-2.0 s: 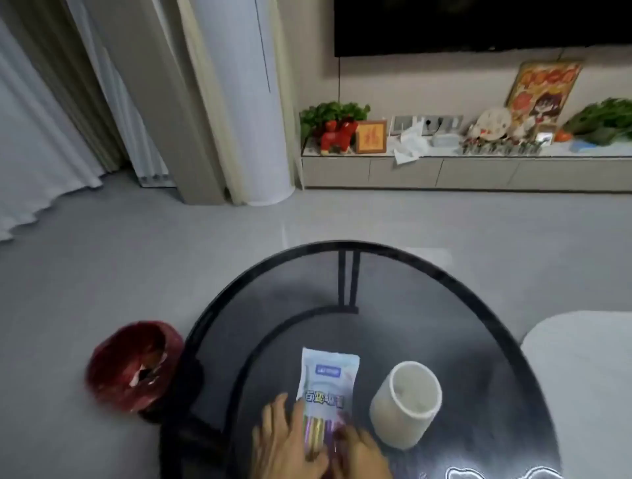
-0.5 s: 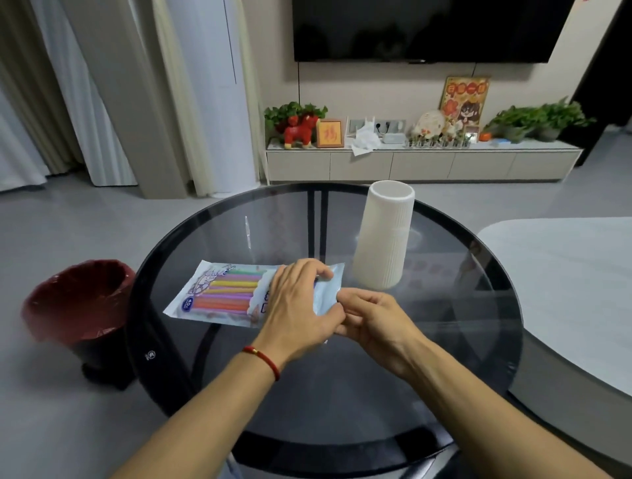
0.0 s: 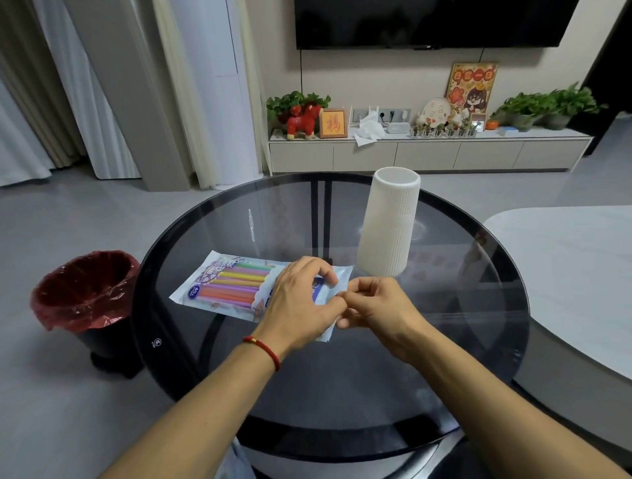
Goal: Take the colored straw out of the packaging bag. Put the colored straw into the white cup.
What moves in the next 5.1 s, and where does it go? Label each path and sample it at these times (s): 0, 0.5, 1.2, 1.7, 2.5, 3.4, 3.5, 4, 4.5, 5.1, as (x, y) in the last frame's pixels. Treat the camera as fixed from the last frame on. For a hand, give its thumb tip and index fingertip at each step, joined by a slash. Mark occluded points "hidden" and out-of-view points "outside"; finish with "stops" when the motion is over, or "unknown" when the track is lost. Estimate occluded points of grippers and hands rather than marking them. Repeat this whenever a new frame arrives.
plastic straw packaging bag: (262, 292) (270, 295) (252, 295) (254, 294) (238, 307) (225, 322) (221, 323) (216, 326) (226, 326) (224, 327)
bunch of green, blue and pink straws: hidden (334, 299) hidden hidden hidden (408, 287) (406, 287) (421, 246) (476, 238) (450, 131)
left hand: (342, 297)/(334, 283) (345, 326)/(336, 293) (311, 322)/(319, 269) (310, 315)/(318, 270) (301, 322)/(307, 286) (363, 306)/(355, 295) (355, 314)/(349, 296) (340, 320)/(334, 305) (356, 299)/(356, 282) (341, 291)/(344, 273)
right hand: (339, 301)/(337, 307) (350, 309)/(353, 312) (354, 277)/(358, 269) (346, 274)/(355, 279) (358, 282)/(358, 289) (377, 268)/(369, 280) (375, 273)/(366, 291) (396, 256)/(399, 273) (429, 232)/(421, 253) (409, 150)/(398, 167)

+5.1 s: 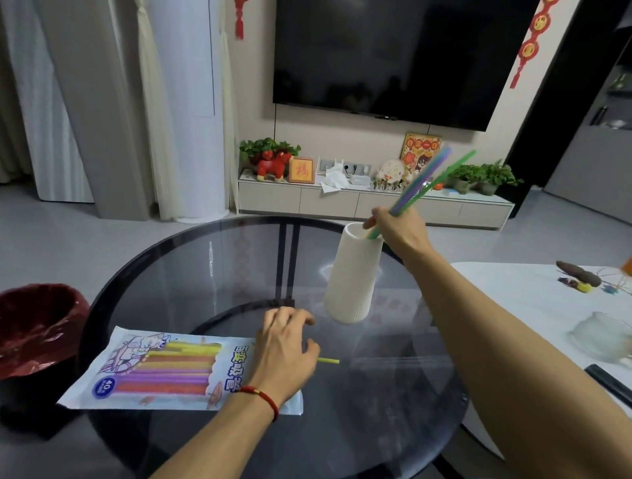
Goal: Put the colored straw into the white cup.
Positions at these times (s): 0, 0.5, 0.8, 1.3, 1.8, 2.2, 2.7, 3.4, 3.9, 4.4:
plastic straw packaging bag: (190, 373) (191, 372) (190, 373) (203, 364) (209, 363) (205, 361) (176, 378) (173, 380) (172, 379) (168, 381)
bunch of green, blue and pink straws: (407, 201) (364, 230) stops
bunch of mostly yellow straws: hidden hidden hidden (315, 356) (316, 340) (318, 335) (313, 345) (337, 328) (373, 315) (406, 268)
left hand: (310, 336)/(314, 318) (319, 373)/(308, 317) (299, 420)/(296, 323) (310, 393)/(302, 314) (312, 387)/(310, 311) (308, 384)/(310, 316) (299, 356)/(290, 349) (304, 352)/(290, 346) (303, 359)/(295, 349) (309, 367)/(302, 362)
right hand: (374, 211)/(364, 225) (377, 204)/(402, 179) (337, 338)/(334, 342) (302, 357)/(308, 341) (325, 355)/(317, 336) (334, 332)/(333, 333) (374, 326)/(373, 320) (357, 312)/(362, 318) (350, 314)/(342, 330) (384, 289)/(390, 303)

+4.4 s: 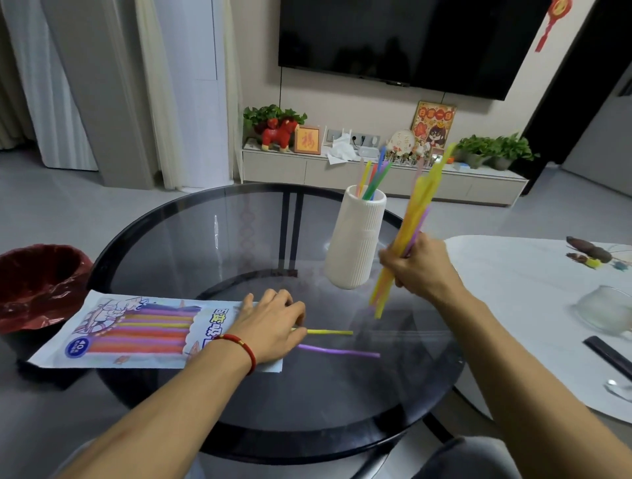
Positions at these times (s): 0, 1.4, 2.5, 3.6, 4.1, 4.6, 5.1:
plastic straw packaging bag: (168, 334) (167, 333) (163, 333) (192, 323) (198, 318) (192, 324) (172, 326)
bunch of mostly yellow straws: (409, 233) (430, 250) (370, 186) (375, 192) stops
bunch of purple and yellow straws: hidden hidden hidden (302, 327) (309, 317) (309, 314) (304, 312)
left hand: (306, 326)/(300, 322) (319, 315)/(318, 301) (314, 299)/(319, 277) (296, 366)/(296, 300) (302, 355)/(302, 293) (298, 357)/(305, 287) (299, 320)/(288, 310)
right hand: (384, 253)/(390, 266) (393, 253)/(390, 270) (364, 162)/(386, 167) (301, 330)/(316, 324) (304, 322)/(306, 327) (313, 314)/(314, 315) (373, 297)/(364, 296)

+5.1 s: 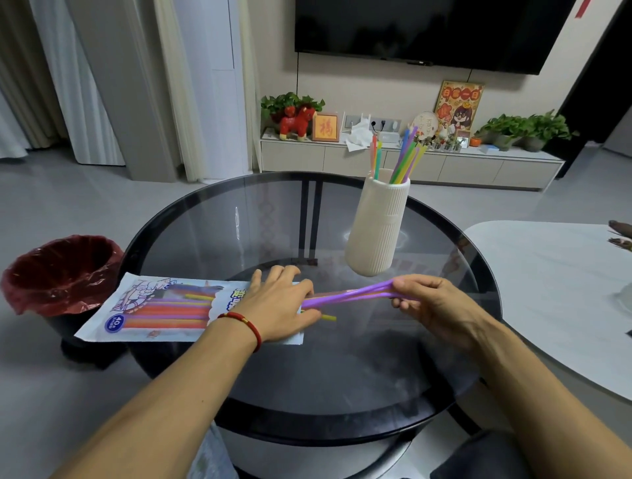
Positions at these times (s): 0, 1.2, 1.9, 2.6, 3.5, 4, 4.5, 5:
plastic straw packaging bag: (197, 311) (197, 314) (196, 314) (193, 313) (197, 312) (215, 303) (215, 305) (213, 308)
bunch of purple and yellow straws: (326, 298) (413, 239) (411, 241) (449, 110) (390, 170) hidden hidden hidden
bunch of blue, yellow and green straws: hidden hidden hidden hidden (321, 314) (319, 313) (323, 306) (324, 295)
left hand: (321, 307)/(310, 297) (323, 314)/(317, 305) (339, 309)/(330, 296) (338, 286)/(341, 260) (329, 333)/(316, 270) (310, 351)/(311, 286) (318, 332)/(311, 254) (321, 334)/(312, 257)
right hand: (396, 284)/(387, 283) (387, 246)/(393, 264) (377, 257)/(383, 269) (399, 142)/(403, 162) (405, 146)/(405, 151) (308, 328)/(318, 294) (316, 316)/(323, 291) (333, 294)/(333, 289)

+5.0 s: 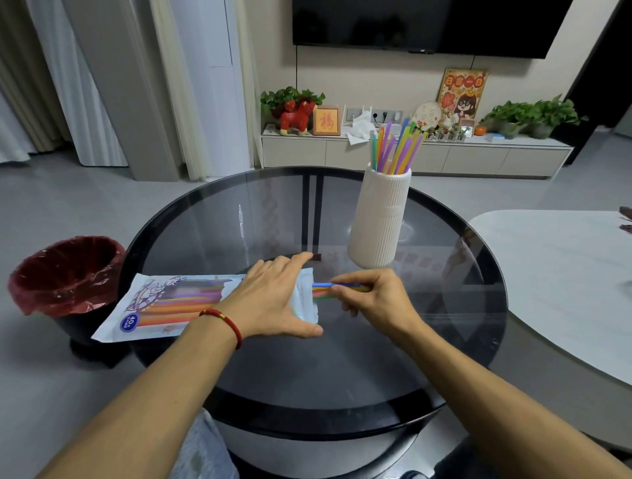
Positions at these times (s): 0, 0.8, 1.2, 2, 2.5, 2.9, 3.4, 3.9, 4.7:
plastic straw packaging bag: (212, 304) (198, 308) (196, 309) (187, 309) (188, 307) (182, 307) (179, 306) (177, 307) (184, 304)
bunch of blue, yellow and green straws: (324, 289) (341, 280) (366, 276) (463, 196) (405, 183) (390, 216) (514, 145) (425, 106) (389, 163)
left hand: (321, 328)/(311, 251) (313, 291)/(303, 295) (312, 299)/(303, 293) (332, 292)/(327, 291) (345, 284)/(336, 265) (331, 276)/(335, 258) (323, 268)/(329, 253) (321, 269)/(325, 254) (291, 357)/(292, 270)
right hand: (334, 288)/(333, 283) (384, 255)/(366, 260) (346, 274)/(345, 277) (410, 219)/(411, 229) (370, 216)/(377, 219) (364, 259)/(368, 260) (417, 157)/(415, 165) (385, 153)/(394, 155) (355, 306)/(363, 291)

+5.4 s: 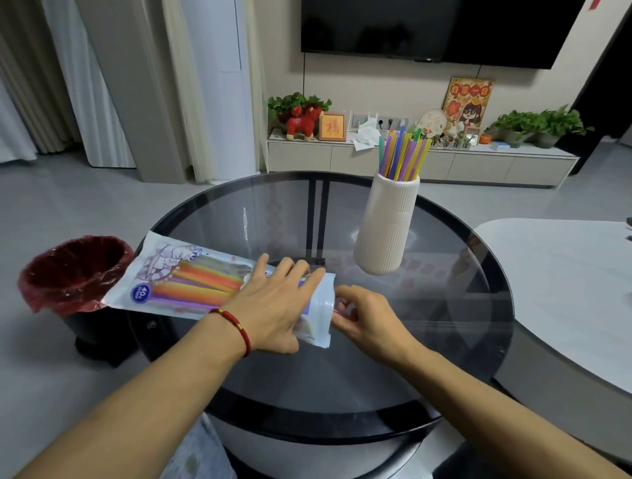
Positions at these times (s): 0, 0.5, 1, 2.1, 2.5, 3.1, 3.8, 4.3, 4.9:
plastic straw packaging bag: (225, 289) (228, 298) (216, 298) stops
bunch of orange, purple and pink straws: (339, 307) (349, 303) (388, 301) (366, 314) (367, 316) (395, 264) (422, 266) (450, 256) (454, 219)
left hand: (293, 336)/(322, 268) (289, 338)/(314, 267) (302, 346)/(315, 271) (365, 326)/(355, 306) (362, 318)/(357, 308) (380, 271)/(373, 276) (405, 302)/(392, 248) (362, 306)/(369, 283) (385, 308)/(387, 262)
right hand: (321, 310)/(322, 308) (348, 313)/(355, 309) (389, 305)/(389, 299) (359, 331)/(362, 302) (369, 318)/(381, 317) (398, 285)/(423, 313) (395, 254)/(388, 272) (432, 236)/(428, 235) (411, 227)/(406, 244)

